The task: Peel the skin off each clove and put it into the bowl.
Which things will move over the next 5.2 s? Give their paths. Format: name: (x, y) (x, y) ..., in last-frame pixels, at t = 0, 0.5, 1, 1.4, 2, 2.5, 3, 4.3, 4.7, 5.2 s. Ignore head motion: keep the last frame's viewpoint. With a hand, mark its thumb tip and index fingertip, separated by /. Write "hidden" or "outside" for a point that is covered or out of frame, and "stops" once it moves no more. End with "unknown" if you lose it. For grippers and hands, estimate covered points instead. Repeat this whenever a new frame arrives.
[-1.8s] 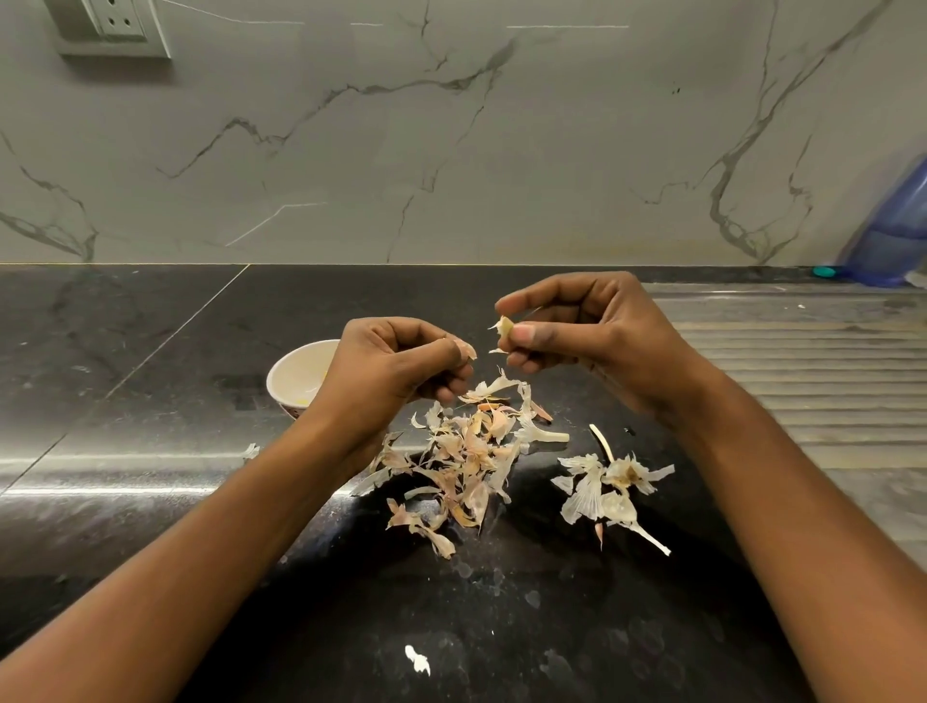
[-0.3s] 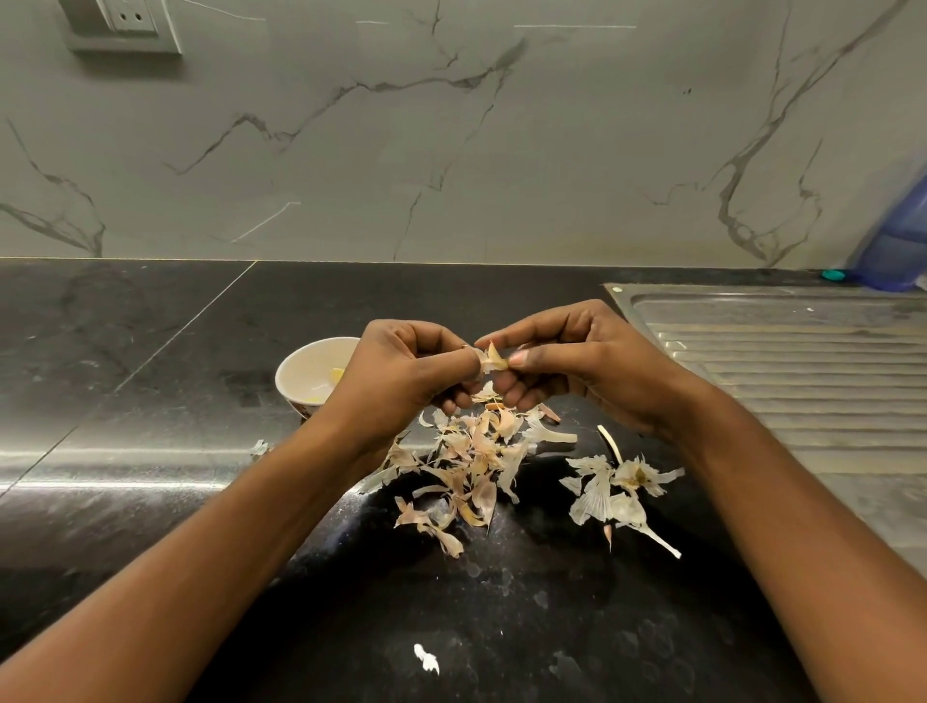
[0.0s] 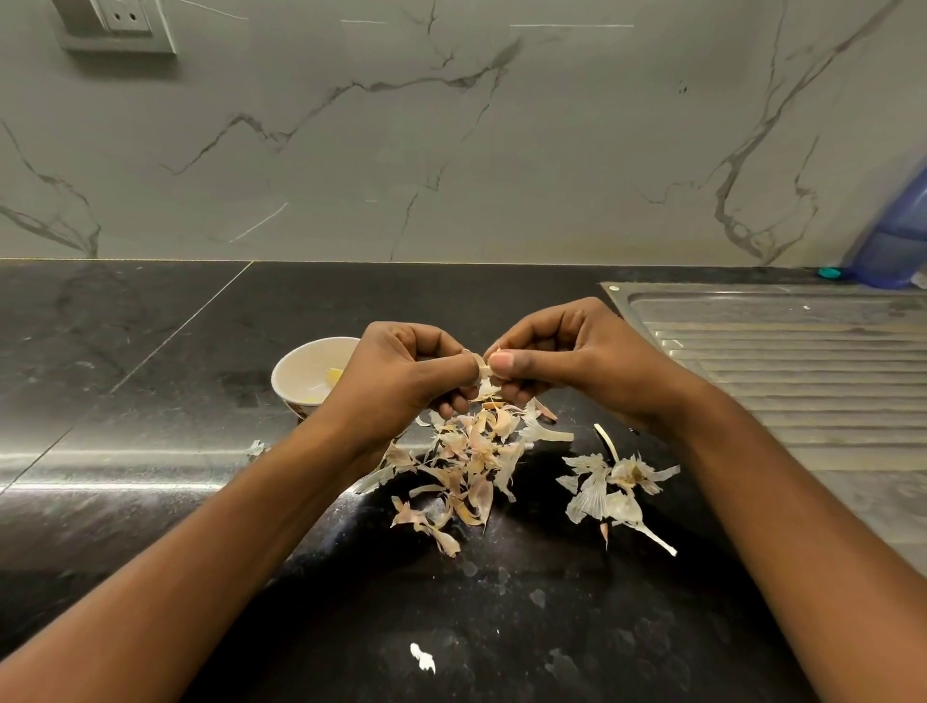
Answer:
plump pale garlic clove: (488, 362) (522, 330) (491, 357) (488, 360) (489, 356) (488, 361) (491, 351) (499, 351) (498, 358) (504, 348)
left hand: (470, 372)/(475, 381) (460, 366)/(466, 373) (481, 372)/(483, 374) (470, 373)/(481, 377) (481, 371)/(483, 377) (471, 372)/(480, 380) (467, 366)/(478, 373) (449, 348)/(479, 369) (482, 371)/(486, 356) (480, 358)/(487, 352)
right hand: (506, 366)/(494, 363) (529, 322)/(523, 325) (504, 352)/(504, 347) (506, 356)/(505, 351) (506, 357)/(503, 349) (505, 357)/(501, 350) (509, 355)/(496, 325) (518, 362)/(514, 339) (516, 368)/(503, 346) (518, 361)/(513, 330)

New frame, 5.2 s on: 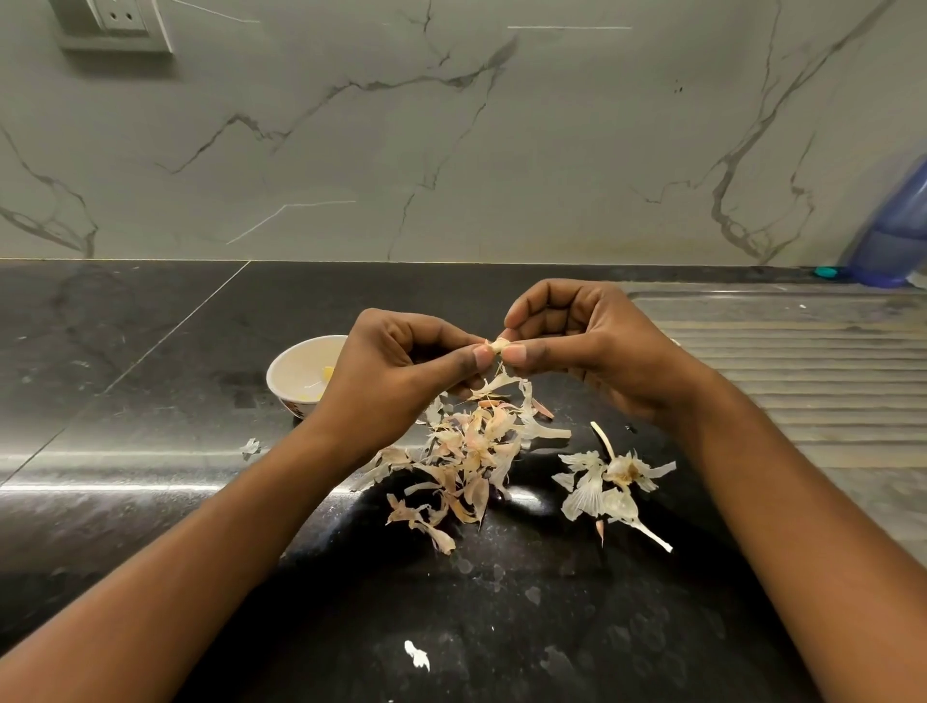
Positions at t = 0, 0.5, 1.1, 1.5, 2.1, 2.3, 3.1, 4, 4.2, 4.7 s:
left hand: (475, 356)/(483, 349) (470, 347)/(485, 353) (468, 342)/(483, 357) (470, 348)/(474, 354) (473, 351)/(478, 348) (472, 355)/(480, 353) (463, 353)/(470, 351) (473, 359)/(482, 364) (466, 361)/(476, 368) (462, 357)/(474, 368)
right hand: (514, 358)/(509, 327) (516, 356)/(508, 319) (507, 349)/(497, 332) (503, 357)/(491, 338) (512, 357)/(487, 338) (513, 361)/(493, 324) (508, 355)/(494, 328) (507, 366)/(500, 350) (502, 370)/(494, 354) (510, 350)/(481, 330)

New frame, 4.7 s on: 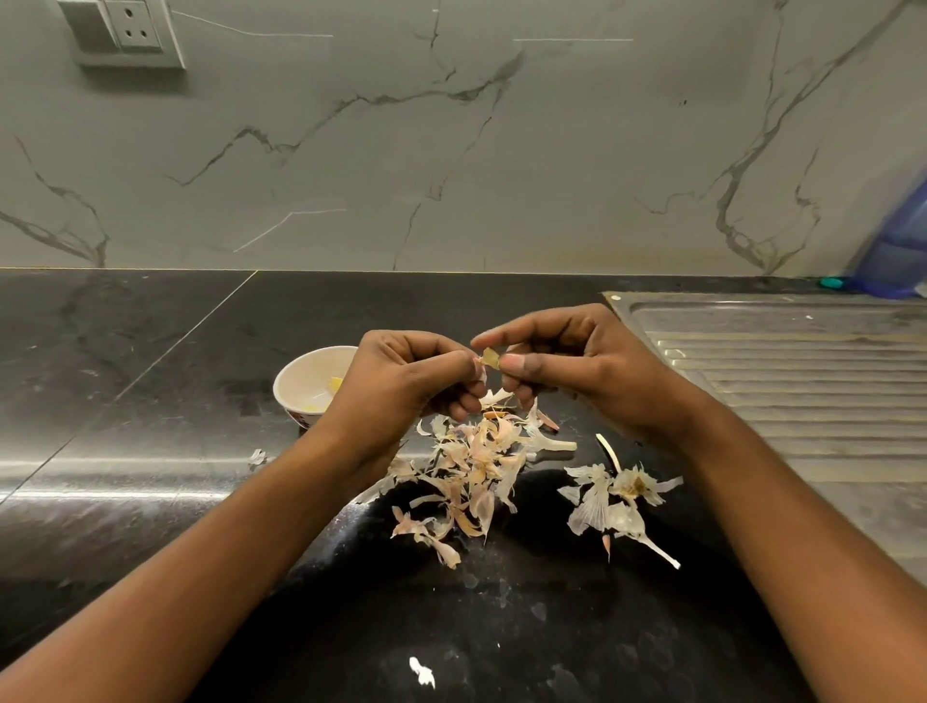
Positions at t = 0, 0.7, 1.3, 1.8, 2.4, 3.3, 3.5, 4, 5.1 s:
plump pale garlic clove: (491, 358) (521, 327) (477, 331) hidden hidden hidden hidden hidden hidden
small slender garlic clove: hidden hidden hidden hidden hidden hidden hidden (513, 416) (484, 381)
left hand: (467, 369)/(480, 380) (463, 376)/(467, 388) (500, 420)/(501, 430) (497, 427)/(495, 439) (457, 392)/(460, 395) (461, 389)/(474, 386) (459, 386)/(471, 384) (465, 392)/(476, 388) (470, 377)/(474, 386)
right hand: (516, 363)/(486, 343) (528, 341)/(530, 326) (494, 332)/(489, 315) (381, 348)/(368, 339) (512, 388)/(495, 357) (505, 422)/(499, 412) (509, 411)/(502, 412) (515, 415)/(506, 412) (495, 384)/(486, 381)

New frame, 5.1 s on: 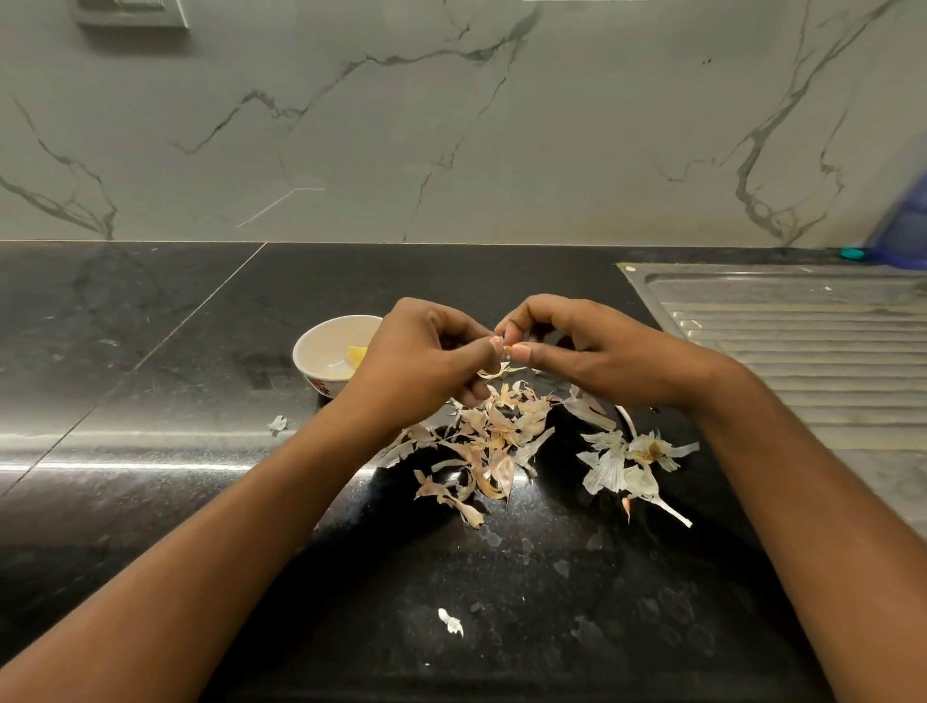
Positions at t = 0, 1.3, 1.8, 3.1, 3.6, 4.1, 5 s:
small slender garlic clove: (504, 348) (493, 333) (495, 324) (495, 317) (510, 296) (503, 326) (510, 306)
left hand: (490, 344)/(493, 353) (480, 345)/(495, 349) (488, 328)/(499, 336) (483, 325)/(494, 331) (478, 333)/(481, 338) stops
right hand: (515, 351)/(505, 348) (515, 335)/(502, 323) (519, 331)/(508, 315) (515, 327)/(503, 310) (533, 306)/(515, 296) (526, 325)/(514, 321) (535, 306)/(513, 297)

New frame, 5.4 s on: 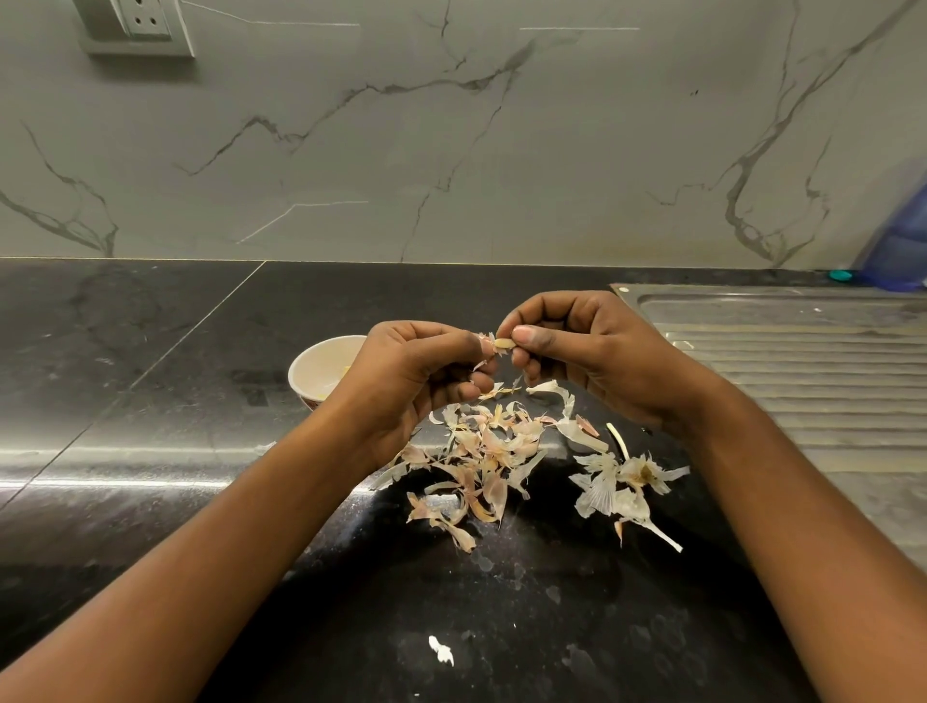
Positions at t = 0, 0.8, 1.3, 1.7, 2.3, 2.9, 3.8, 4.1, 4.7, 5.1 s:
small slender garlic clove: (503, 344) (498, 347) (484, 339) (491, 347) (498, 343) (497, 341) (474, 306) (389, 340) hidden hidden
left hand: (481, 355)/(491, 359) (479, 356)/(491, 361) (466, 349)/(475, 357) (477, 354)/(486, 359) (486, 351)/(487, 353) (473, 351)/(487, 348) (512, 397)/(524, 402) (508, 405)/(520, 413) (478, 379)/(483, 374) (471, 384)/(465, 377)
right hand: (528, 339)/(507, 339) (519, 343)/(500, 343) (519, 336)/(508, 326) (513, 349)/(501, 341) (517, 350)/(511, 333) (519, 347)/(513, 333) (496, 305)/(486, 300) (403, 331)/(397, 328) (511, 311)/(494, 301) (522, 418)/(506, 404)

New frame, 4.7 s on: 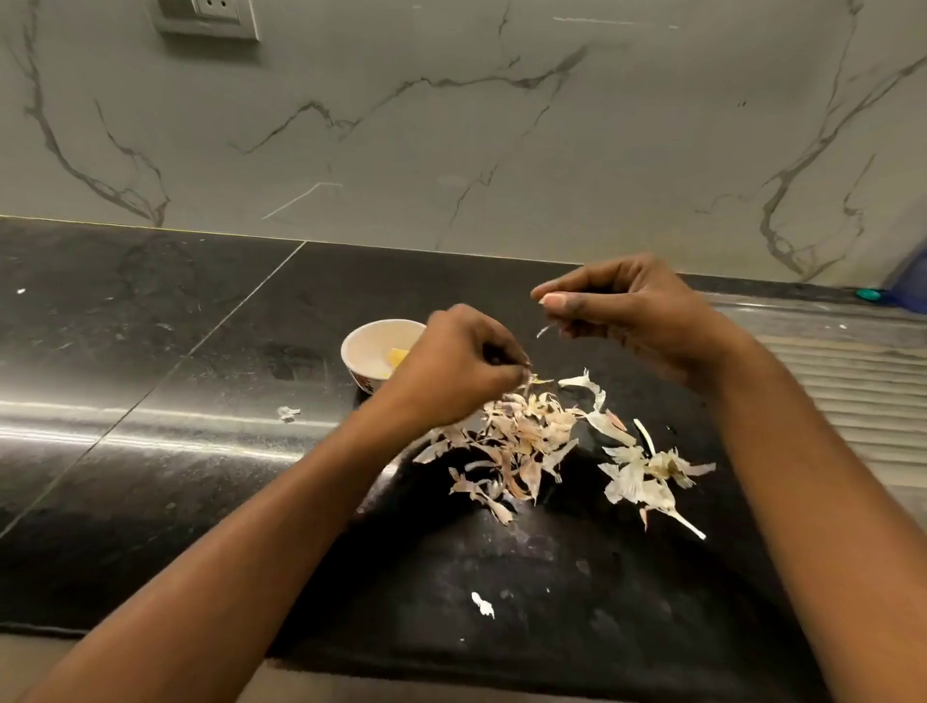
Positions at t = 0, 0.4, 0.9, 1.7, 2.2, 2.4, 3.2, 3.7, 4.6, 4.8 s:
thin garlic piece with papery skin: hidden hidden hidden hidden (567, 405) (546, 388) (534, 395) (531, 389) (516, 372) (519, 371)
left hand: (520, 369)/(525, 364) (515, 373)/(509, 366) (487, 403)/(494, 394) (484, 411)/(498, 407) (494, 413)/(503, 407) (510, 412)/(514, 400) (504, 404)/(512, 393) (514, 399)/(516, 410) (502, 384)/(509, 379) (502, 385)/(512, 386)
right hand: (560, 307)/(542, 297) (560, 408)/(545, 394) (549, 424)/(546, 418) (578, 446)/(573, 424) (577, 425)/(582, 410) (566, 400)/(563, 389) (554, 409)/(538, 382) (543, 401)/(535, 377) (532, 386)/(527, 364) (535, 385)/(522, 359)

